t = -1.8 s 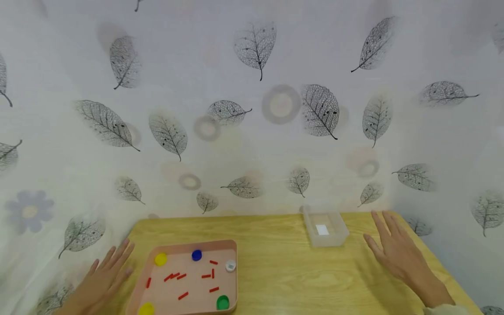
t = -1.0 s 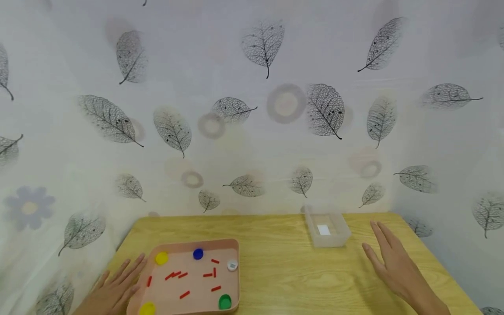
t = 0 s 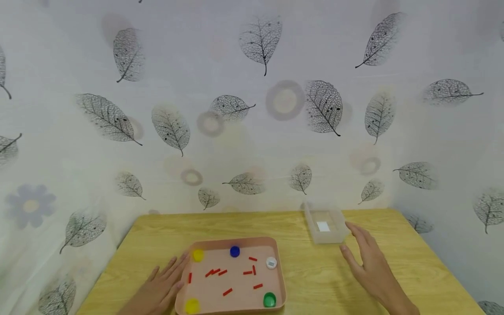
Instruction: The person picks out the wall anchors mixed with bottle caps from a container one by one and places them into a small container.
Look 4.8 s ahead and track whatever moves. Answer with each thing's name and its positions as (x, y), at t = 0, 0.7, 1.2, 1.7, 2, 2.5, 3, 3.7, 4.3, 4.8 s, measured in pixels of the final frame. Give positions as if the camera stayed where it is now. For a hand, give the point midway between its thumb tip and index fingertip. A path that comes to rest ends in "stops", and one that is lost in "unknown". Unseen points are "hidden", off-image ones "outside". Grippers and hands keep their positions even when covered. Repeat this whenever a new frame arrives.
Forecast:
pink plastic tray: (232, 277) (263, 273) (267, 272) (271, 271) stops
red wall anchor: (257, 286) (288, 283) (292, 282) (297, 281) (297, 281) (296, 281) (296, 281) (296, 273) (302, 255) (314, 232)
red wall anchor: (228, 292) (258, 287) (263, 287) (267, 287) stops
red wall anchor: (254, 270) (283, 267) (287, 267) stops
red wall anchor: (247, 273) (277, 269) (281, 269) stops
left hand: (187, 270) (217, 263) unknown
right hand: (343, 235) (320, 235) (303, 253) (299, 267) (297, 273) (297, 281) (297, 284) (298, 276) (306, 260) (319, 238)

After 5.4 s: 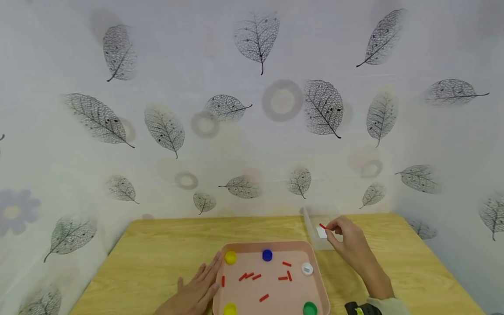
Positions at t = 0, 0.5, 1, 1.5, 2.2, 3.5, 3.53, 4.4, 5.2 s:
right hand: (328, 232) (331, 230) (329, 232) (328, 232) (328, 231) (289, 258) (288, 260) (268, 293) (267, 298)

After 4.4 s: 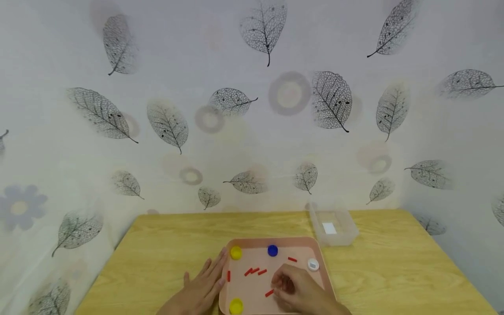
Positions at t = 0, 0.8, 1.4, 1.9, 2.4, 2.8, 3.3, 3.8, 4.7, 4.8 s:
red wall anchor: (269, 293) (270, 292) (270, 288) (279, 273) (298, 247) (319, 223) (327, 213) (334, 215) (331, 232) (331, 232)
right hand: (274, 290) (273, 295) (273, 292) (284, 276) (302, 251) (324, 227) (333, 219) (339, 220) stops

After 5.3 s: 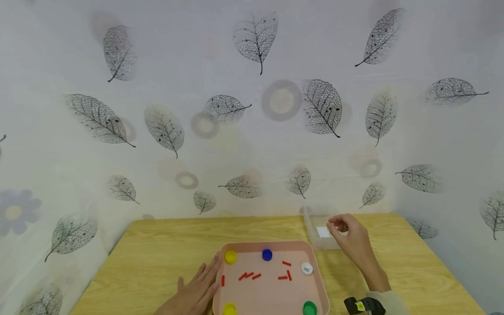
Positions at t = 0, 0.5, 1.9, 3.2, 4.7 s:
red wall anchor: (289, 275) (289, 275) (289, 275) (288, 273) (291, 259)
right hand: (329, 224) (324, 228) (292, 265) (290, 277) (296, 263)

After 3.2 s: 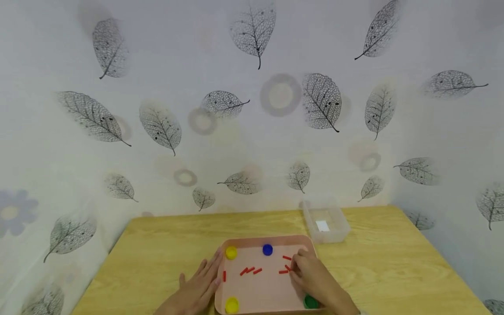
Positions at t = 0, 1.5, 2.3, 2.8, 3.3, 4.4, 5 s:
red wall anchor: (288, 268) (292, 255) (300, 247) (311, 240) (319, 234) (323, 219) (323, 220)
right hand: (291, 272) (296, 258) (306, 253) (316, 245) (322, 239) (328, 223) (328, 224)

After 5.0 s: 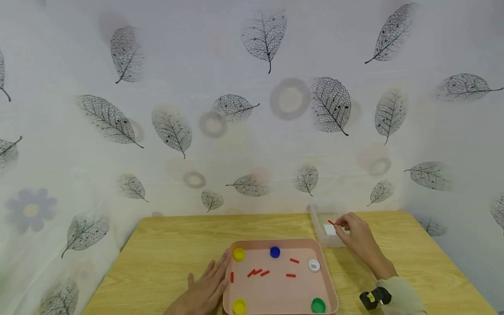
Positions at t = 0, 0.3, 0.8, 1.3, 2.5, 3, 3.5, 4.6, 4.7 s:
red wall anchor: (332, 223) (325, 232) hidden hidden hidden hidden hidden hidden hidden
right hand: (337, 227) (337, 227) (334, 227) (326, 238) (299, 269) (296, 273) (293, 276) (295, 273) (297, 271)

